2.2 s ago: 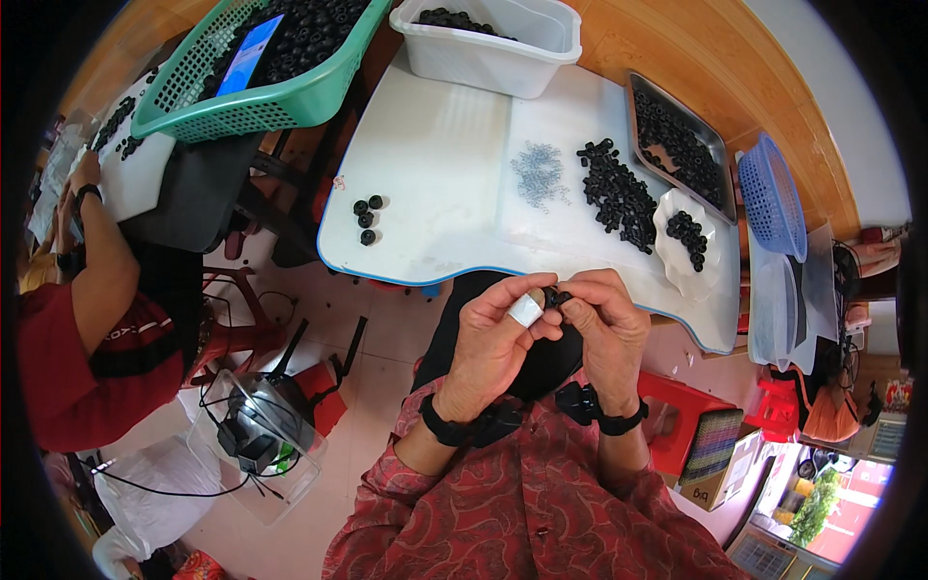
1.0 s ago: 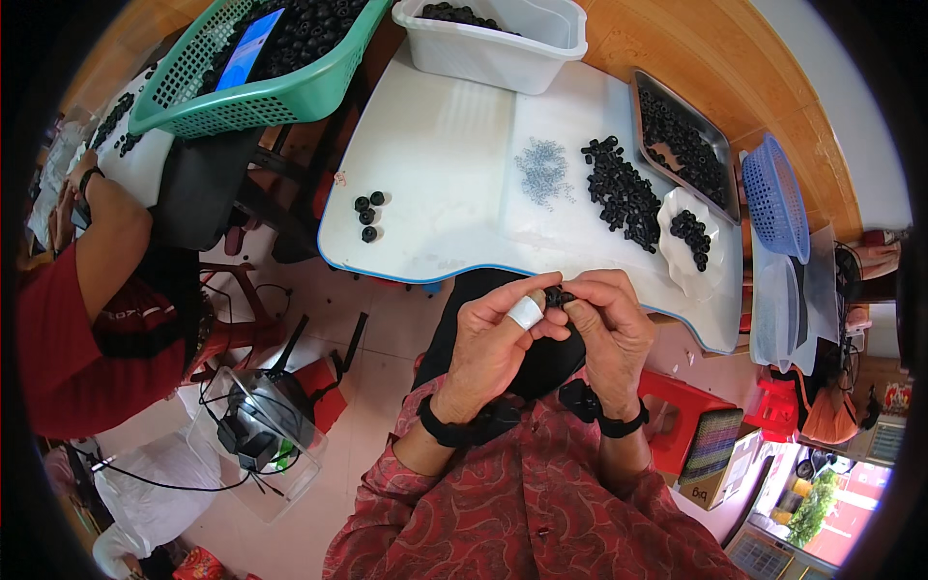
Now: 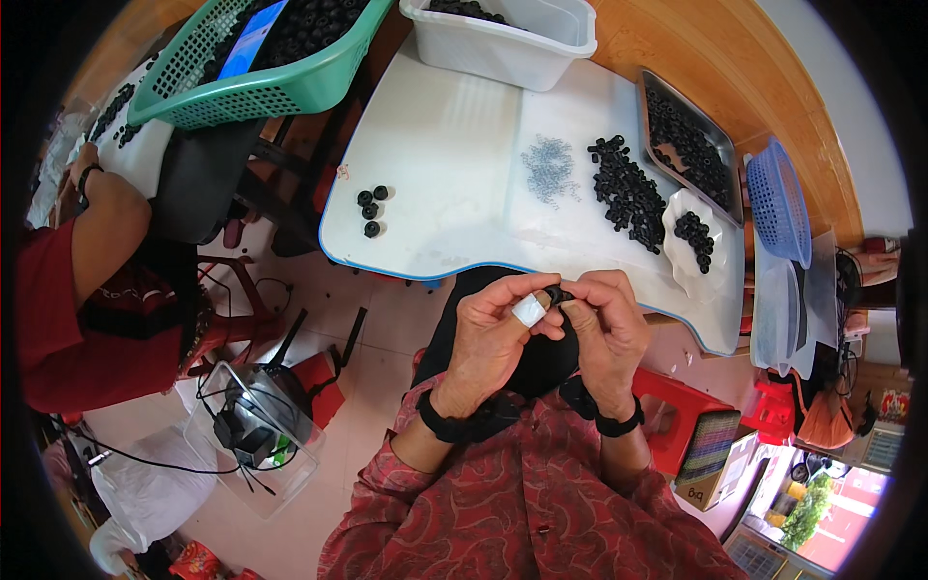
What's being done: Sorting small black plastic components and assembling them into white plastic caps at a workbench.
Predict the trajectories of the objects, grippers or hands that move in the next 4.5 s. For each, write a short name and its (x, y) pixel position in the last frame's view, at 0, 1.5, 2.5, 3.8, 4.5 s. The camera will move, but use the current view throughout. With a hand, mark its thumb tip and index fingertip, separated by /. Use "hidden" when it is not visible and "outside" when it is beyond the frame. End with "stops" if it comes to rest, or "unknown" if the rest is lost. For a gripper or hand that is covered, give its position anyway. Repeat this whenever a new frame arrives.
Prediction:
left hand: (539, 301)/(551, 276) (526, 315)/(536, 291) (524, 315)/(532, 294) (530, 286)/(553, 275) (518, 44)/(521, 38)
right hand: (568, 300)/(570, 286) (546, 321)/(550, 306) (546, 319)/(546, 295) (559, 286)/(538, 269) (590, 282)/(592, 272)

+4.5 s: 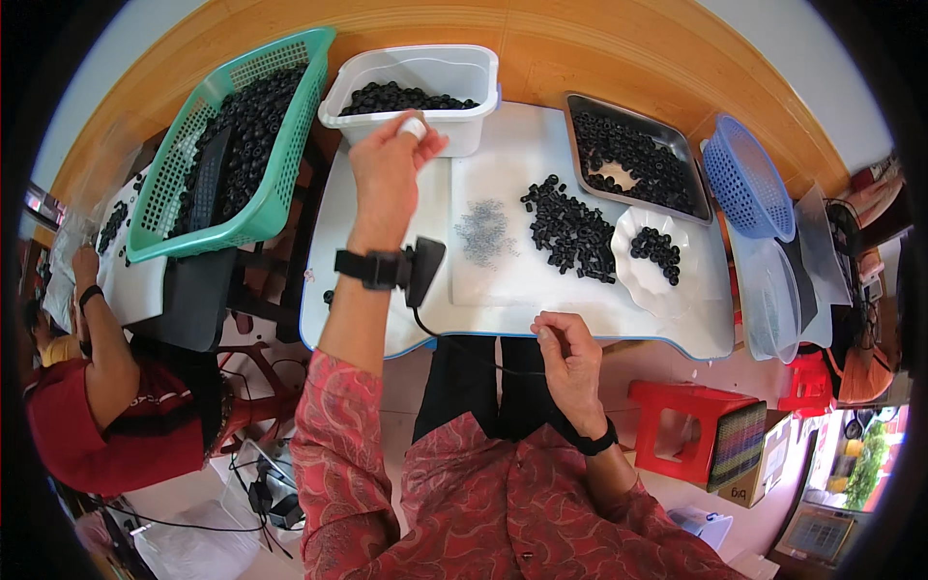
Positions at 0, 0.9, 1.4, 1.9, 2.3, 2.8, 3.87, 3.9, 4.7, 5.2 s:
round black plastic cap: hidden hidden (630, 263) (610, 282) (520, 325) (483, 314) (476, 321) (476, 322) (487, 338) (478, 352)
tiny metal spring: hidden hidden hidden hidden hidden (519, 256) (507, 303) (504, 306) (488, 334) hidden
left hand: (419, 127)/(426, 117) (494, 296)/(502, 286) (511, 323)/(519, 312) (525, 328)/(534, 315) (511, 326)/(516, 309) (470, 319)/(483, 298) (467, 327)/(474, 304) (467, 327)/(475, 304) (478, 342)/(489, 323) (472, 352)/(484, 336)
right hand: (545, 330)/(545, 320) (644, 278)/(641, 257) (638, 274)/(633, 258) (614, 297)/(619, 280) (532, 332)/(529, 313) (535, 267)/(531, 259) (523, 299)/(524, 295) (521, 305)/(522, 300) (503, 338)/(505, 331) (492, 348)/(501, 343)

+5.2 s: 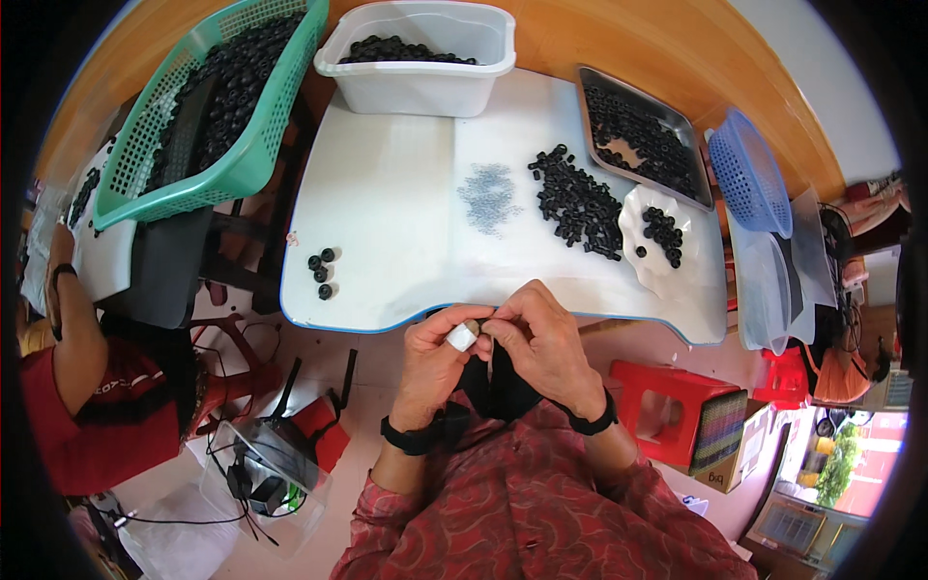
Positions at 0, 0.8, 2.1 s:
round black plastic cap: (480, 326) (476, 308) (473, 306)
left hand: (473, 327)/(486, 310) (466, 312)/(476, 291) (463, 312)/(472, 289)
right hand: (496, 322)/(507, 317) (520, 260)/(520, 253) (564, 237)/(565, 224)

